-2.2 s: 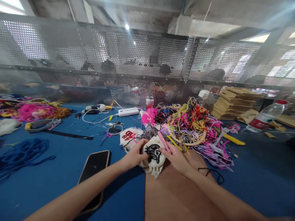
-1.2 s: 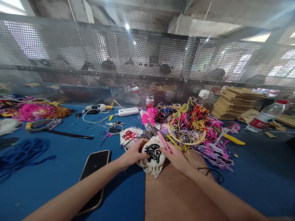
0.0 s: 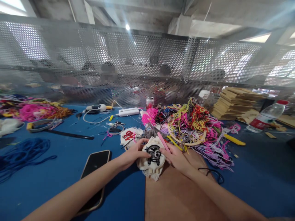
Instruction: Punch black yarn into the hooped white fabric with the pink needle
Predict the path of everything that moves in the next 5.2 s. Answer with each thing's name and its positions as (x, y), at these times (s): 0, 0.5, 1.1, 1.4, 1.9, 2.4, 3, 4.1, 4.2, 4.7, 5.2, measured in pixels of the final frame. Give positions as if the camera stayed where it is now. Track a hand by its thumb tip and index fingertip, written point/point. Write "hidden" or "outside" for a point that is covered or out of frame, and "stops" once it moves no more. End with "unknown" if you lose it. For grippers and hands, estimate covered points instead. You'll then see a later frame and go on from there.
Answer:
hooped white fabric with black design: (153, 157) (152, 158) (153, 158) (154, 157) (154, 156) (155, 150) stops
pink punch needle: (163, 142) (162, 144) (163, 143) (163, 143) (163, 142) (168, 137) (191, 131) (166, 161) stops
left hand: (151, 156)/(152, 142) (150, 156)/(152, 144) (151, 160)/(152, 140) stops
right hand: (160, 148)/(159, 151) (159, 152)/(159, 154) (161, 150)/(161, 153) (161, 149)/(162, 153) (161, 149)/(161, 152) (166, 143)/(165, 145) (190, 130)/(183, 134) (162, 153)/(158, 150) (163, 153)/(159, 150) (163, 153)/(159, 148) (164, 152)/(159, 146)

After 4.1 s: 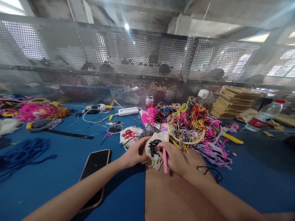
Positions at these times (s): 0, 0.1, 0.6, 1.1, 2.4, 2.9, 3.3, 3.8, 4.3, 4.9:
hooped white fabric with black design: (156, 149) (156, 149) (156, 149) (156, 150) (156, 153) (155, 156) (156, 172) stops
pink punch needle: (165, 160) (165, 160) (166, 158) (165, 157) (172, 148) (171, 154) (185, 135) (159, 147) (156, 145) (148, 140)
left hand: (150, 160)/(154, 138) (150, 159)/(154, 138) (150, 159)/(153, 138) (151, 159)/(155, 138) (150, 163)/(154, 141) (149, 167)/(151, 148) (147, 181)/(146, 163) (148, 149)/(151, 137) (149, 151)/(151, 150) (148, 145)/(148, 148)
right hand: (162, 152)/(158, 149) (162, 152)/(158, 148) (163, 152)/(159, 147) (163, 150)/(158, 144) (165, 145)/(165, 142) (166, 148)/(161, 141) (175, 134)/(170, 132) (165, 149)/(169, 160) (169, 139)/(168, 148) (169, 141)/(171, 145)

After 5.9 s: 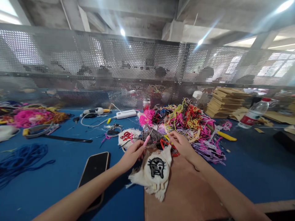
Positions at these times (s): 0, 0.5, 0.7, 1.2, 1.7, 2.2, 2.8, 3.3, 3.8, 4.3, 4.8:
pink punch needle: (146, 142) (147, 142) (147, 142) (146, 142) (146, 142) (146, 142) (146, 142) (141, 147) (142, 147) (138, 145) (135, 144)
thin wire needle threader: hidden hidden hidden hidden hidden (185, 125) (220, 115) hidden hidden hidden hidden
left hand: (146, 146)/(146, 149) (146, 146)/(147, 149) (147, 147)/(147, 149) (146, 146)/(146, 149) (146, 147)/(146, 149) (146, 146)/(147, 148) (146, 146)/(146, 149) (147, 150)/(143, 147) (150, 152)/(154, 150) (147, 146)/(146, 150) (144, 143)/(145, 147)
right hand: (169, 138)/(167, 139) (164, 146)/(161, 146) (163, 149)/(160, 149) (167, 141)/(165, 145) (180, 129)/(175, 124) (207, 119)/(202, 118) (254, 108)/(248, 110) (196, 141)/(182, 145) (154, 158)/(153, 159) (168, 137)/(166, 137) (169, 139)/(171, 142)

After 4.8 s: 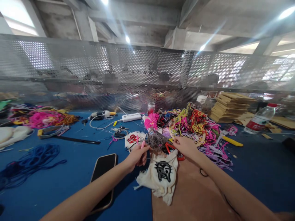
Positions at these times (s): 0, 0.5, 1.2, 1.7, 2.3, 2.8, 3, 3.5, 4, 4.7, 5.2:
pink punch needle: (142, 146) (142, 144) (141, 150) (146, 148) (147, 150) (153, 153) (149, 155) (143, 142) (142, 145) (146, 146) (139, 148)
thin wire needle threader: hidden (159, 146) (153, 188) (144, 192) (136, 186) (147, 201) (143, 199) (139, 166) (137, 179) (140, 172) (139, 180)
left hand: (151, 145)/(151, 149) (151, 145)/(152, 146) (150, 144)/(154, 147) (153, 147)/(157, 152) (155, 157)/(151, 163) (163, 155)/(160, 161) (157, 156)/(153, 162) (150, 145)/(148, 142) (150, 142)/(153, 142) (152, 145)/(152, 147) (140, 151)/(145, 143)
right hand: (174, 142)/(176, 146) (164, 155)/(168, 159) (158, 150)/(157, 145) (159, 157)/(160, 154) (166, 155)/(168, 158) (166, 160)/(170, 168) (171, 155)/(175, 162) (174, 139)/(175, 146) (174, 139)/(172, 143) (170, 140)/(167, 142) unknown

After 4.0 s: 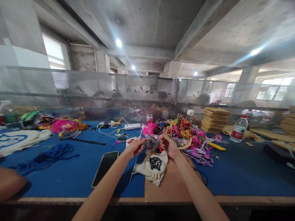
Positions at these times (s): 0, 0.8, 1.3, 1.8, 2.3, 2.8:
pink punch needle: (140, 140) (143, 140) (137, 143) (132, 146) stops
thin wire needle threader: (134, 167) (137, 162) (135, 167) (134, 173) (132, 178) (127, 180)
left hand: (146, 138)/(148, 141) (147, 141)/(147, 145) (138, 148)/(143, 142) (149, 148)/(150, 151) (149, 147)/(152, 147) (147, 151)/(149, 149)

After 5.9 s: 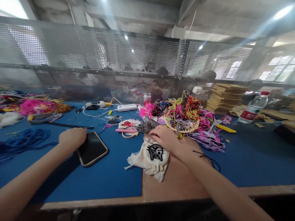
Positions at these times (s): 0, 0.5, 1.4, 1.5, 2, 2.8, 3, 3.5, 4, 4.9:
thin wire needle threader: hidden hidden hidden (42, 152) (68, 150) (104, 147) (104, 147) (104, 142) (105, 144) (109, 138)
right hand: (153, 135)/(150, 135) (151, 136)/(149, 136) (147, 140)/(144, 141) (147, 140)/(145, 141) (157, 124)/(161, 133) (146, 142)/(150, 149) (146, 144)/(151, 151) (147, 144)/(146, 147) (148, 146)/(144, 129) (148, 140)/(151, 147)

